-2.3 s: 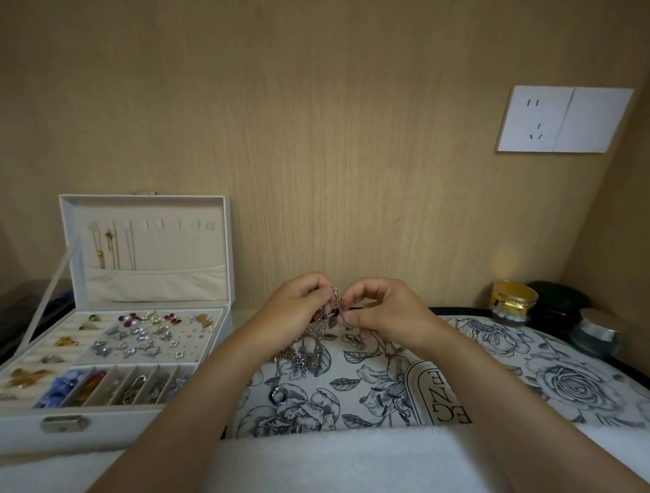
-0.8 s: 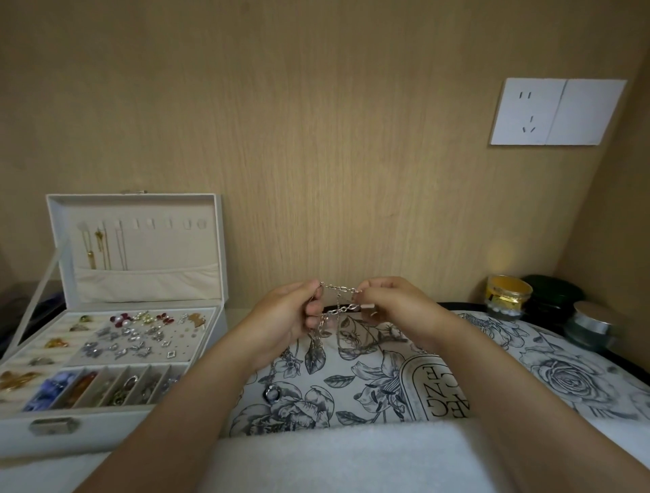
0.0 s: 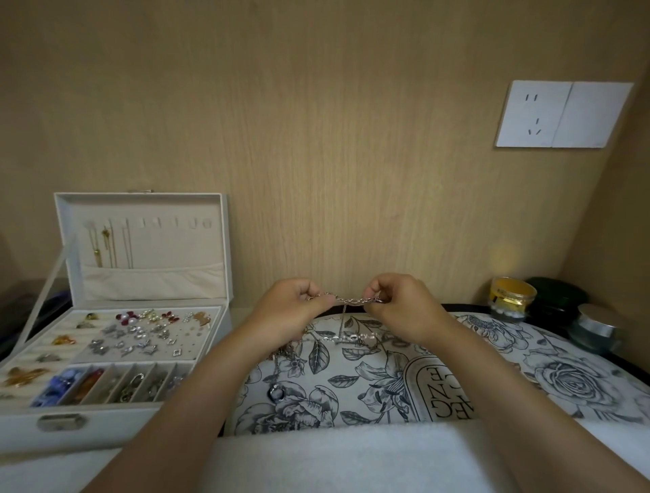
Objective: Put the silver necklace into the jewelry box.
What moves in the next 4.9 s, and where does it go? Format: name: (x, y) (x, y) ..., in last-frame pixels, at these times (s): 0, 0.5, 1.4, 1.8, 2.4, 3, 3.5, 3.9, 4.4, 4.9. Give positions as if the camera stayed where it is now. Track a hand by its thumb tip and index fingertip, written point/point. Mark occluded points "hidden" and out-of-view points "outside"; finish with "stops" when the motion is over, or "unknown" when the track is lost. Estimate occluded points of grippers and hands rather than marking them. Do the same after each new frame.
silver link-chain necklace: (348, 303) (337, 353) (339, 349) (345, 348) (340, 298) (325, 304) (349, 315) (341, 306) (322, 290) (276, 283)
left hand: (337, 292)/(328, 305) (311, 330)/(303, 346) (306, 352)/(321, 346) (331, 362)/(324, 360) (322, 291)/(324, 296) (294, 297)/(297, 307) (346, 315)/(346, 312) (332, 296)/(336, 302) (305, 266)/(313, 270) (274, 248)/(278, 256)
right hand: (368, 302)/(364, 303) (355, 333)/(360, 341) (375, 311)/(379, 318) (365, 327)/(357, 310) (362, 302)/(361, 310) (365, 304)/(368, 313) (358, 295)/(356, 301) (354, 303)/(351, 305) (345, 334)/(343, 325) (373, 325)/(365, 317)

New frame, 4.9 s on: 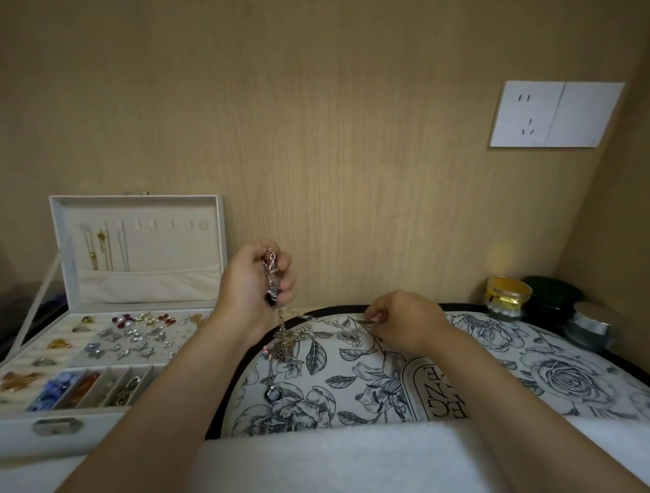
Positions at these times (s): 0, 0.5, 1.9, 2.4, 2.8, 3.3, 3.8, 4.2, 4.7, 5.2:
silver link-chain necklace: (272, 285) (333, 341) (305, 351) (315, 353) (320, 352) (317, 348) (339, 338) (303, 352) (304, 337) (319, 354)
left hand: (270, 250)/(274, 257) (339, 342)/(327, 344) (305, 265)/(309, 280) (311, 325)/(323, 322) (341, 314)/(347, 316) (334, 313)/(339, 331) (340, 332)/(340, 341) (331, 312)/(341, 322) (304, 301)/(311, 317) (332, 306)/(339, 314)
right hand: (370, 326)/(362, 317) (366, 294)/(357, 300) (347, 326)/(347, 331) (352, 307)/(349, 318) (355, 298)/(349, 310) (348, 333)/(339, 325) (343, 318)/(342, 328) (350, 291)/(348, 315) (353, 302)/(366, 331) (392, 331)/(409, 332)

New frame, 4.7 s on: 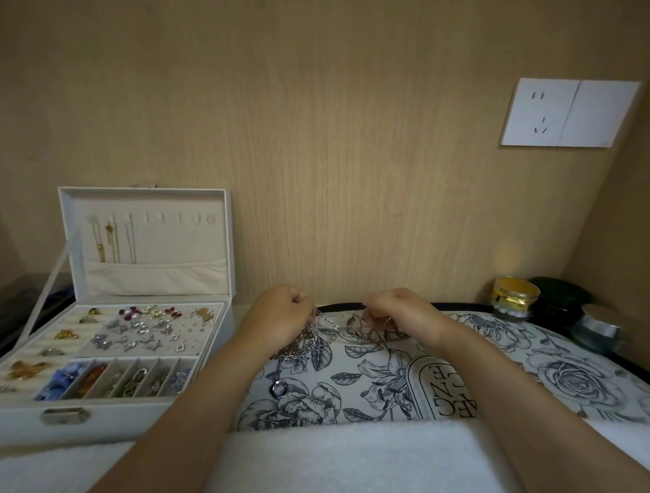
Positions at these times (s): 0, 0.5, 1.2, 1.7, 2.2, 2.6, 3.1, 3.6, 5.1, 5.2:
silver link-chain necklace: (310, 333) (325, 351) (330, 350) (346, 332) (333, 338) (303, 331) (341, 348) (336, 338) (366, 330) (369, 328)
thin silver necklace: hidden hidden (372, 338) (367, 345) (374, 342) (379, 344) (378, 340) (397, 333) (413, 327) (416, 329)
left hand: (310, 297)/(317, 313) (338, 303)/(345, 311) (342, 314)/(345, 323) (336, 298)/(347, 310) (339, 306)/(344, 316) (294, 308)/(290, 323) (359, 311)/(364, 307) (329, 298)/(336, 310) (367, 335)/(367, 333) (364, 325)/(364, 328)
right hand: (359, 299)/(372, 328) (398, 329)/(415, 330) (351, 306)/(348, 312) (349, 296)/(348, 309) (360, 292)/(357, 304) (357, 309)/(370, 325) (358, 305)/(349, 306) (375, 314)/(364, 309) (413, 319)/(408, 309) (389, 326)/(381, 317)

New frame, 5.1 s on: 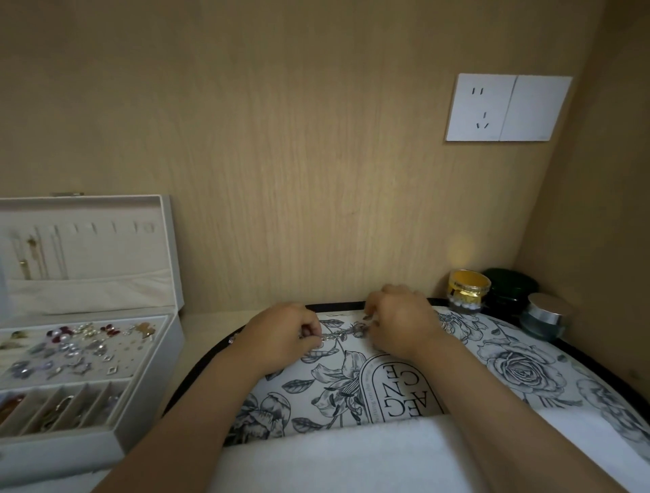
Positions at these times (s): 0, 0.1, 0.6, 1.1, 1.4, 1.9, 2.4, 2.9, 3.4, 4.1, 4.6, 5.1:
silver link-chain necklace: (323, 333) (325, 331) (318, 310) (290, 304) (309, 328) (316, 319) (286, 338) (318, 326) (347, 315) (294, 321) (266, 320) (281, 337)
thin silver necklace: (368, 327) (370, 329) (384, 338) stops
left hand: (323, 338)/(323, 337) (320, 329)/(320, 331) (315, 303)/(311, 306) (273, 286)/(271, 306) (291, 304)/(291, 312) (329, 299)/(332, 303) (287, 277)/(284, 298) (333, 341)/(327, 357) (343, 333)/(349, 322) (302, 281)/(292, 306) (262, 264)/(269, 279) (308, 293)/(298, 311)
right hand: (369, 319)/(366, 308) (344, 328)/(338, 319) (352, 298)/(351, 308) (357, 297)/(358, 311) (350, 291)/(345, 302) (344, 295)/(343, 307) (354, 291)/(354, 304) (351, 300)/(347, 299) (349, 291)/(346, 290) (345, 297)/(343, 302) (364, 287)/(363, 295) (352, 290)/(350, 300)

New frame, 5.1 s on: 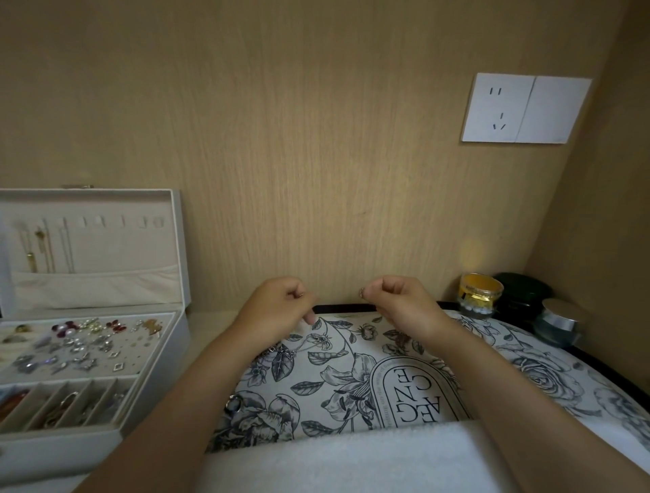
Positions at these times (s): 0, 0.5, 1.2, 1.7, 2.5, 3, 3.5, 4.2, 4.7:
silver link-chain necklace: (289, 337) (282, 334) (261, 306) (269, 297) (163, 308) (146, 293) (175, 324) (162, 273) (174, 294)
left hand: (318, 293)/(307, 311) (334, 261)/(336, 278) (255, 246)/(253, 251) (275, 222)/(292, 233) (170, 217)/(175, 234) (139, 222)/(141, 232) (142, 209)/(143, 234) (153, 233)/(151, 256) (161, 281)/(170, 270)
right hand: (363, 291)/(360, 301) (331, 294)/(319, 302) (378, 274)/(380, 287) (317, 252)/(312, 271) (170, 223)/(171, 231) (150, 224)/(153, 230) (164, 205)/(164, 214) (161, 233)/(165, 235) (196, 326)/(200, 308)

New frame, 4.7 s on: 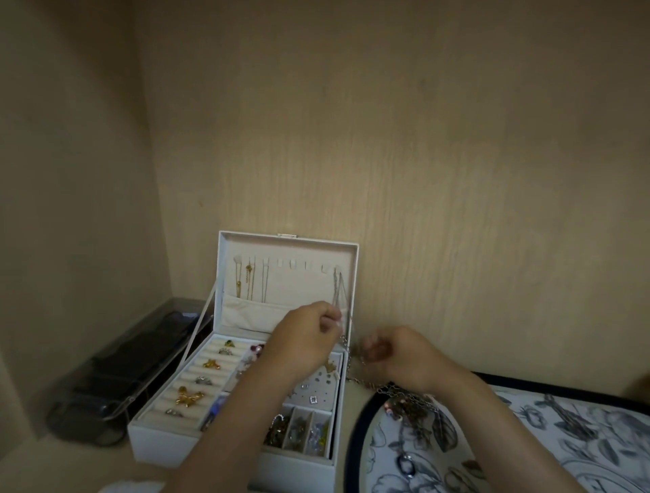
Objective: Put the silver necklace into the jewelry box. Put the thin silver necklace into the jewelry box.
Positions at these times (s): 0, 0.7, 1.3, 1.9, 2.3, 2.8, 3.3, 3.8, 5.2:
silver link-chain necklace: (344, 335) (370, 333) (361, 320) (339, 283) (325, 280) (334, 284) (335, 278) (336, 283) (348, 291)
thin silver necklace: (569, 422) (569, 422) (569, 422) (569, 422) (569, 422) (569, 422) (569, 422) (569, 422) (549, 415)
left hand: (339, 322)/(343, 313) (368, 334)/(375, 300) (362, 322)/(367, 319) (320, 313)/(328, 297) (321, 316)/(322, 306) (319, 314)/(321, 303) (313, 318)/(320, 302) (330, 315)/(327, 300) (536, 404)/(535, 386)
right hand: (361, 370)/(360, 352) (375, 320)/(372, 330) (359, 337)/(347, 326) (342, 285)/(340, 294) (329, 275)/(320, 269) (336, 299)/(317, 294) (326, 297)/(326, 291) (336, 319)/(325, 302) (552, 417)/(551, 423)

